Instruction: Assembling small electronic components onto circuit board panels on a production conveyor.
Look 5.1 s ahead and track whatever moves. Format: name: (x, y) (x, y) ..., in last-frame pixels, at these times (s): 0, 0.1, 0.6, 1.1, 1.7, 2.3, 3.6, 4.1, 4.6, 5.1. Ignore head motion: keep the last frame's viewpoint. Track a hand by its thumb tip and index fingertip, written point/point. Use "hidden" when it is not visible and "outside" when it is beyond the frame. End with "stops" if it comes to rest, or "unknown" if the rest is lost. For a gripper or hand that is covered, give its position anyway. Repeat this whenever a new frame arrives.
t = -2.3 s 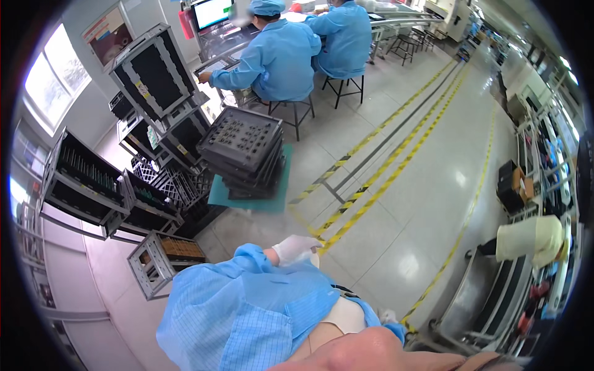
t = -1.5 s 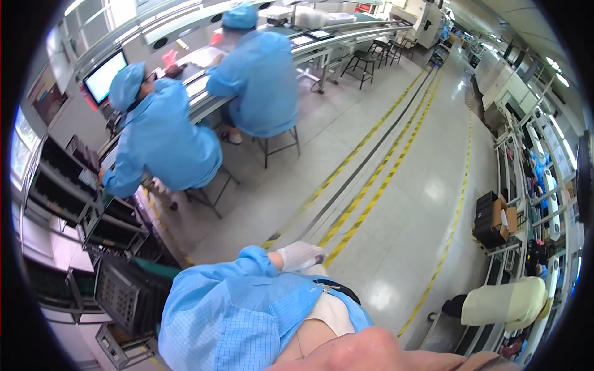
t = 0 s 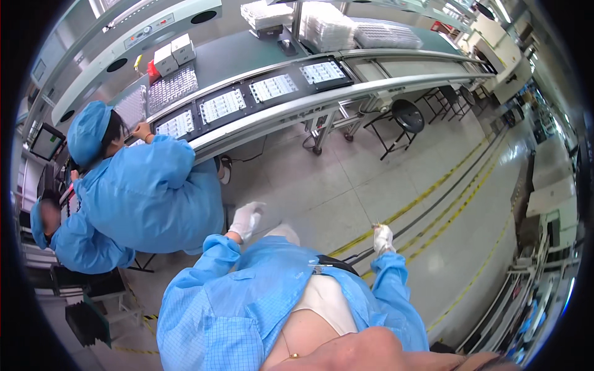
black carrier pallet with white circuit board panel: (323, 72) (323, 72) (323, 72) (326, 111) (322, 123) (299, 157) (343, 147) (339, 158) (335, 160) (321, 142)
left hand: (259, 213)/(264, 205) (257, 205)/(260, 197) (296, 158)/(294, 151) (287, 188)/(278, 182) (286, 200)/(276, 187) (255, 221)/(244, 207) (311, 196)/(302, 182) (308, 203)/(299, 189) (308, 202)/(299, 185) (294, 183)/(297, 162)
right hand: (376, 227)/(375, 227) (379, 212)/(378, 214) (382, 152)/(380, 155) (355, 158)/(355, 159) (352, 171)/(353, 166) (323, 187)/(324, 188) (367, 165)/(366, 163) (367, 171)/(364, 168) (369, 169)/(368, 168) (392, 208)/(390, 210)

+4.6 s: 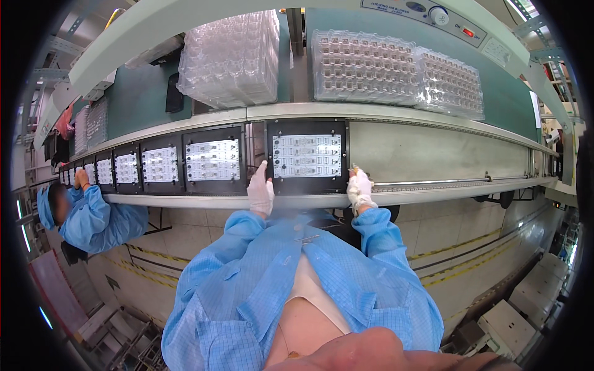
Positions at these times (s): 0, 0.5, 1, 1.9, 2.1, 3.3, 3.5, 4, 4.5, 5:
black carrier pallet with white circuit board panel: (306, 155) (297, 131) (268, 113) stops
left hand: (268, 181)/(264, 163) (255, 163)/(262, 146) (273, 194)/(287, 194) (282, 227)/(285, 220) (299, 240)/(297, 237) (377, 272)/(371, 270) (346, 217)/(337, 214) (300, 174)/(294, 172) (268, 168)/(263, 167) (260, 196)/(260, 192)
right hand: (351, 171)/(354, 168) (351, 222)/(352, 220) (364, 251)/(365, 248) (427, 208)/(425, 204) (444, 168)/(443, 163) (485, 196)/(481, 191) (483, 186)/(479, 181) (471, 172)/(472, 167) (469, 175)/(468, 166) (458, 195)/(461, 193)

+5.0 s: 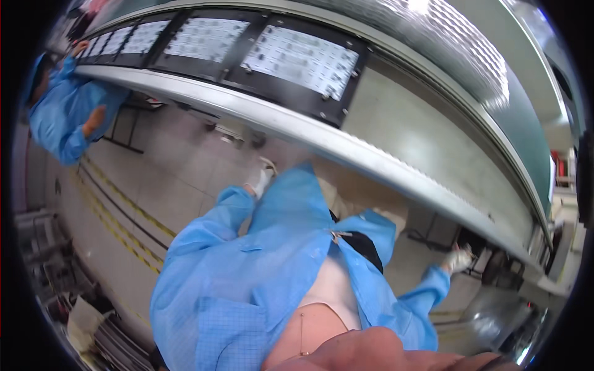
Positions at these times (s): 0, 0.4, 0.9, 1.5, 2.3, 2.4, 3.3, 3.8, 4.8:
left hand: (273, 167)/(274, 164) (273, 194)/(276, 189) (302, 206)/(309, 198) (286, 194)/(293, 187) (300, 184)/(308, 178) (301, 188)/(306, 183) (242, 185)/(246, 190) (234, 203)/(234, 211) (196, 90)/(213, 81)
right hand: (467, 255)/(468, 254) (381, 221)/(382, 212) (347, 212)/(348, 215) (313, 207)/(316, 212) (321, 195)/(323, 194) (320, 195)/(323, 194) (411, 270)/(407, 265) (415, 259)/(422, 254) (361, 253)/(362, 247)

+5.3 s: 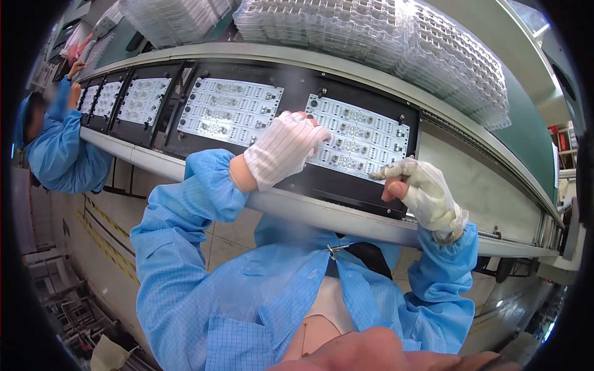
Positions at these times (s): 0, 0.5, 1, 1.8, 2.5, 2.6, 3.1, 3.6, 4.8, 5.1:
black carrier pallet with white circuit board panel: (357, 137) (357, 137) (357, 137) (357, 137) (357, 137) (357, 137) (366, 146) (381, 145) (374, 108) (374, 108)
small black capacitor: (307, 139) (322, 143) (317, 141) (287, 157) (277, 157) (277, 155) (312, 102) stops
left hand: (311, 148)/(325, 135) (310, 149)/(319, 120) (268, 126)/(266, 98) (247, 123)/(245, 104) (252, 121)/(250, 103) (253, 118)/(252, 100) (206, 111)/(205, 93) (217, 63)/(227, 46) (346, 26)/(373, 12) (317, 79)/(344, 62)
right hand: (387, 188)/(380, 175) (322, 134)/(317, 125) (312, 144)/(318, 117) (313, 157)/(297, 136) (314, 153)/(300, 132) (317, 151)/(304, 130) (408, 135)/(413, 110) (447, 149)/(423, 154) (450, 42)/(443, 24) (449, 42)/(441, 23)

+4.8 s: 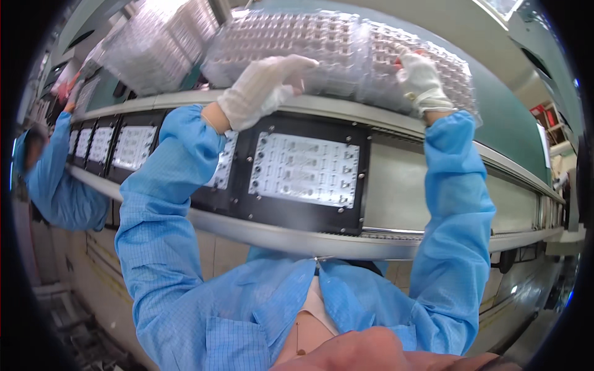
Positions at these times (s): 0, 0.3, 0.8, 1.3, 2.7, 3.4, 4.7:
small silver connector: hidden hidden hidden hidden (355, 151) (362, 156) (396, 163)
left hand: (291, 85)/(313, 65) (274, 135)/(294, 118) (284, 136)/(304, 126) (280, 138)/(301, 121) (291, 145)/(304, 136) (306, 101)/(318, 93) (300, 155)/(312, 147)
right hand: (404, 65)/(396, 47) (404, 65)/(395, 46) (419, 63)/(417, 56) (398, 59)/(396, 50) (366, 152)/(344, 129) (372, 160)/(354, 133) (385, 94)/(371, 70)

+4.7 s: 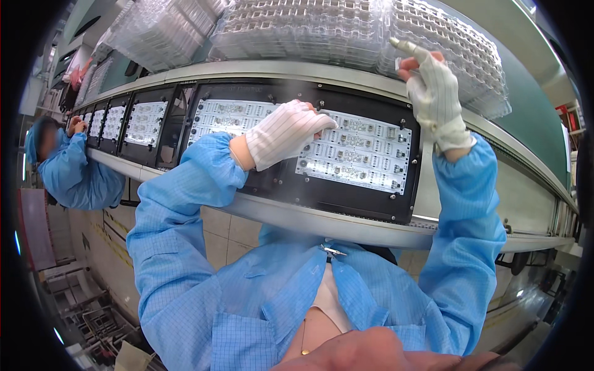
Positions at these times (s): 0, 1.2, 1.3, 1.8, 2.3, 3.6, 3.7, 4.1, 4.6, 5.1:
small silver connector: (398, 64) (399, 151) (398, 150) (399, 148) hidden (421, 165) (421, 165) (421, 165) hidden hidden
small silver connector: hidden hidden hidden hidden hidden hidden (418, 21) (424, 88) (419, 155) (412, 173)
left hand: (317, 135)/(331, 126) (327, 139)/(340, 131) (326, 138)/(340, 131) (330, 136)/(344, 132) (333, 141)/(343, 137) (336, 150)/(355, 140) (337, 157)/(356, 147) (336, 154)/(355, 147) (344, 156)/(364, 151) (349, 157)/(353, 155)
right hand: (415, 71)/(399, 42) (410, 159)/(397, 121) (408, 157)/(393, 122) (407, 152)/(390, 122) (406, 156)/(386, 135) (428, 22)/(418, 6) (429, 29)/(425, 19) (434, 95)/(426, 64) (427, 165)/(426, 126) (420, 176)/(410, 146)

